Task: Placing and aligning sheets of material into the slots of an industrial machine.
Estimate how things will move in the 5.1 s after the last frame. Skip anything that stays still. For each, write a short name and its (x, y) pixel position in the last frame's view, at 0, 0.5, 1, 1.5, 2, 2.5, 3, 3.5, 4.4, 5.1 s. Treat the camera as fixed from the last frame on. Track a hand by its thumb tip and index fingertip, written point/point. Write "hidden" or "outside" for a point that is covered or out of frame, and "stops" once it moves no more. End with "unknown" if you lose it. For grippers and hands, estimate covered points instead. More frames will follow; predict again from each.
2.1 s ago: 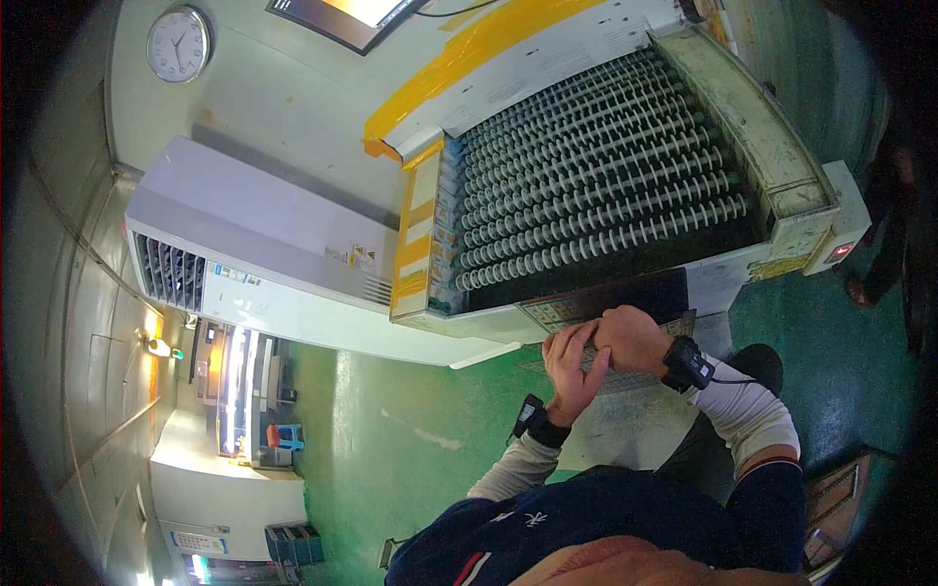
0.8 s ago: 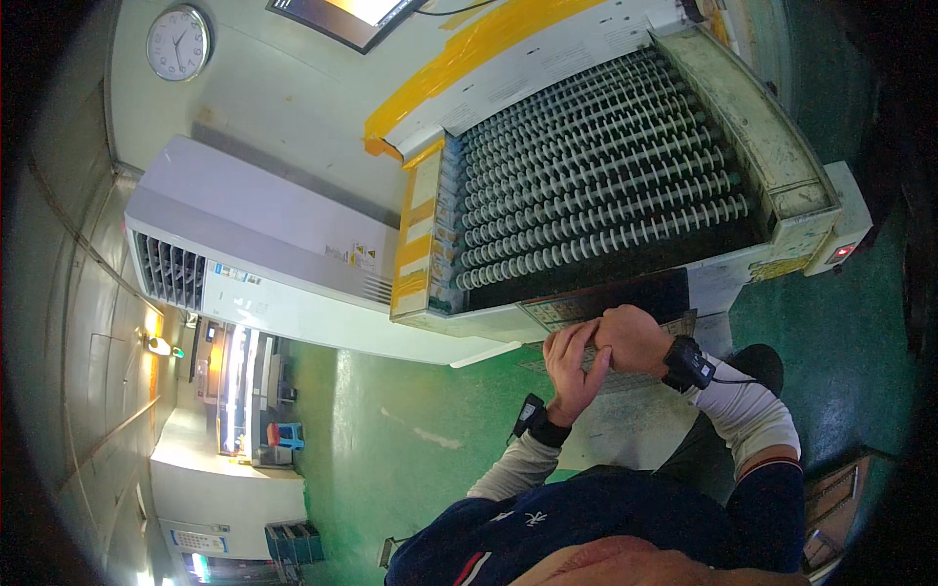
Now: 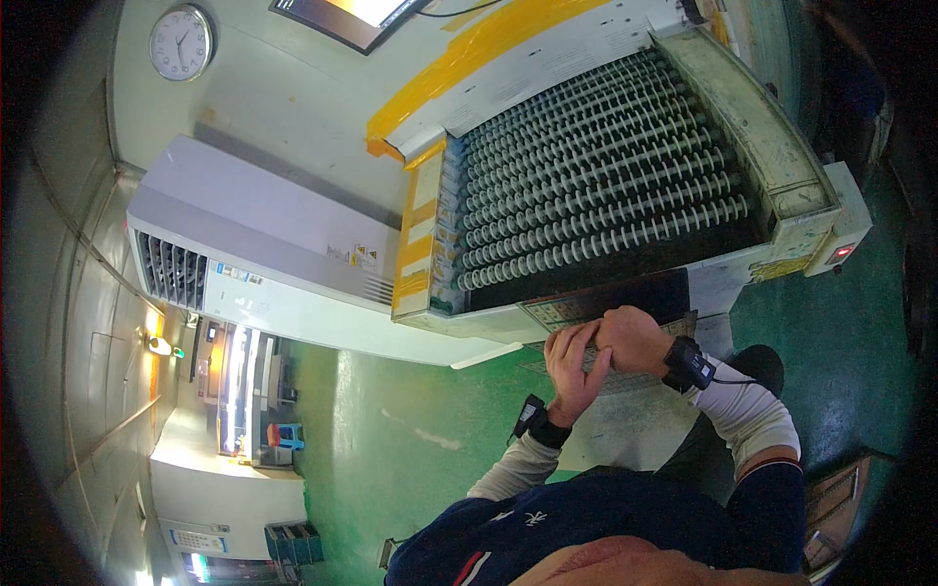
copper circuit board panel with blue stripes: (619, 325) (619, 325) (619, 325) (574, 287) (589, 190) (583, 210) (567, 219) (597, 184) (640, 140) (634, 138)
copper circuit board panel with blue stripes: hidden hidden hidden hidden hidden hidden hidden (502, 233) (518, 191) (517, 190)
left hand: (608, 350)/(596, 323) (607, 349)/(596, 322) (607, 346)/(595, 320) (663, 421)/(668, 393) (606, 309)/(623, 288) (581, 300)/(598, 285) (538, 311)/(555, 298) (490, 304)/(495, 296) (467, 278)/(468, 265) (467, 275)/(467, 271)
right hand: (607, 356)/(612, 348) (607, 355)/(612, 347) (608, 352)/(612, 345) (653, 274)/(660, 274) (687, 222)/(679, 219) (650, 251)/(642, 246) (617, 283)/(612, 290) (672, 231)/(671, 237) (695, 201)/(700, 213) (681, 200)/(683, 206)

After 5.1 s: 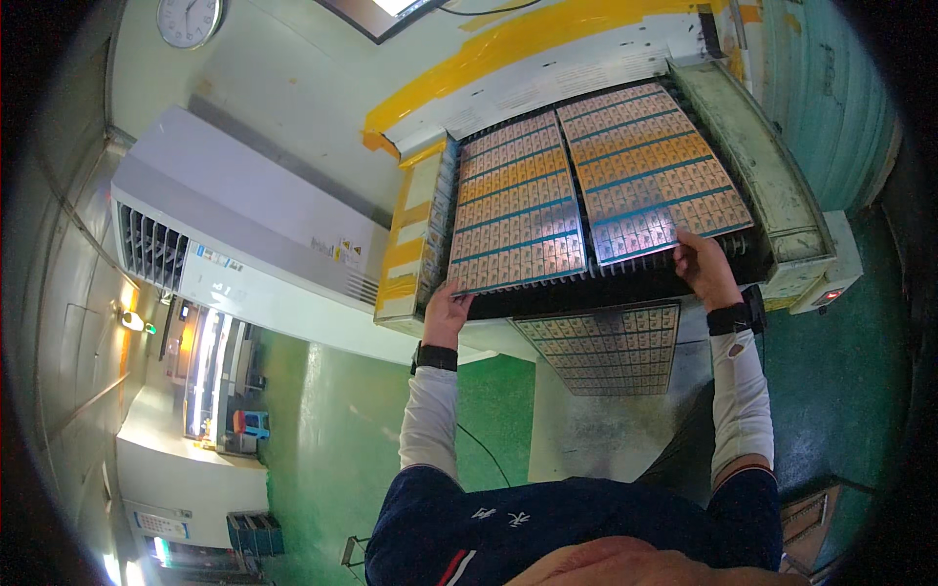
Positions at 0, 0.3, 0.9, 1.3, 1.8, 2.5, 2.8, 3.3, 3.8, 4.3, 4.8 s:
copper circuit board panel with blue stripes: (513, 201) (511, 198) (513, 193) (514, 191) (515, 189) (524, 181) stops
left hand: (454, 282)/(454, 278) (447, 282)/(446, 277) (448, 277)/(441, 270) (525, 263)/(507, 239) (541, 268)/(521, 241) (565, 287)/(549, 256) (623, 336)/(617, 298) (615, 319)/(608, 297) (611, 314)/(602, 295) stops
right hand: (680, 230)/(681, 236) (681, 229)/(680, 235) (688, 231)/(681, 247) (670, 238)/(676, 217) (659, 244)/(663, 214) (659, 246)/(664, 220) (686, 269)/(685, 257) (840, 332)/(842, 335) (827, 306)/(821, 313) (817, 300)/(818, 303) (815, 301)/(816, 303)

